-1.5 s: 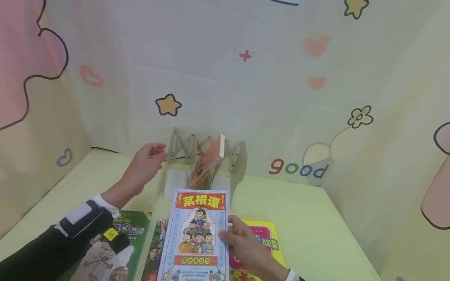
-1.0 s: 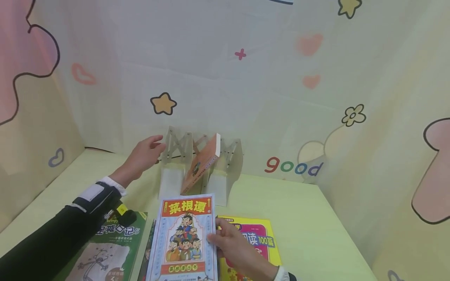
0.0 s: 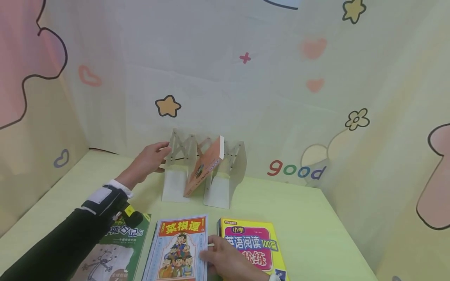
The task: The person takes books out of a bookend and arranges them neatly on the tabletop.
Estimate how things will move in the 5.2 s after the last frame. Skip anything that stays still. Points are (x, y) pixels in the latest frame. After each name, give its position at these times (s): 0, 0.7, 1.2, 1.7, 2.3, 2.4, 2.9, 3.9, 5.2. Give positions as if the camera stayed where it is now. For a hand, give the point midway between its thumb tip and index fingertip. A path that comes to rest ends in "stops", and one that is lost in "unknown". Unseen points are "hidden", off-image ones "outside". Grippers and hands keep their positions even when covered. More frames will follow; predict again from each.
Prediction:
right hand: (203, 239) (200, 247) (200, 256) (201, 257) (211, 236) (219, 217) (237, 167) (222, 142) (215, 149)

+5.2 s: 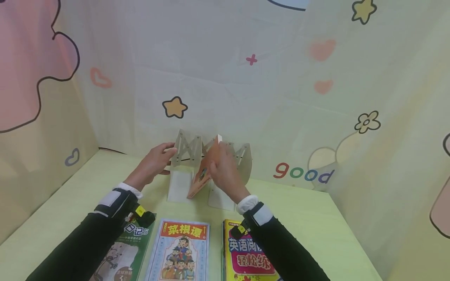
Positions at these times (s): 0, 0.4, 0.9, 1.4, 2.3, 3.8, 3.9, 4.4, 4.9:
salmon pink illustrated book: (206, 167) (205, 169) (207, 175) (214, 184) (225, 194) (223, 210) (222, 210) (219, 210) (214, 209)
right hand: (220, 151) (218, 155) (219, 167) (233, 179) (254, 185) (255, 191) (253, 192) (247, 192) (243, 191)

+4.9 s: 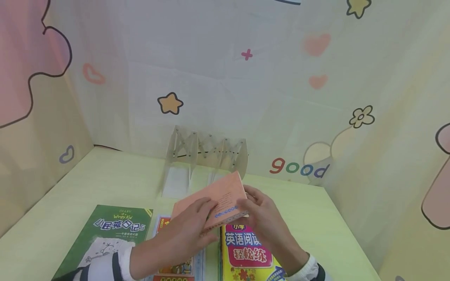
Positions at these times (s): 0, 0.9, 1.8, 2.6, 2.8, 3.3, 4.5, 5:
salmon pink illustrated book: (210, 205) (201, 209) (202, 205) (195, 211) (188, 212) (167, 213) (106, 215) (99, 229)
left hand: (222, 214) (218, 208) (209, 192) (195, 185) (188, 185) (165, 183) (112, 185) (110, 197)
right hand: (239, 187) (232, 189) (236, 186) (244, 186) (254, 178) (260, 158) (246, 158) (245, 158)

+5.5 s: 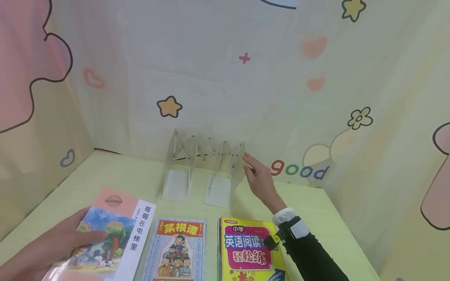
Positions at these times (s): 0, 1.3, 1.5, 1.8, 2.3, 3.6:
left hand: (114, 213) (112, 225) (112, 226) stops

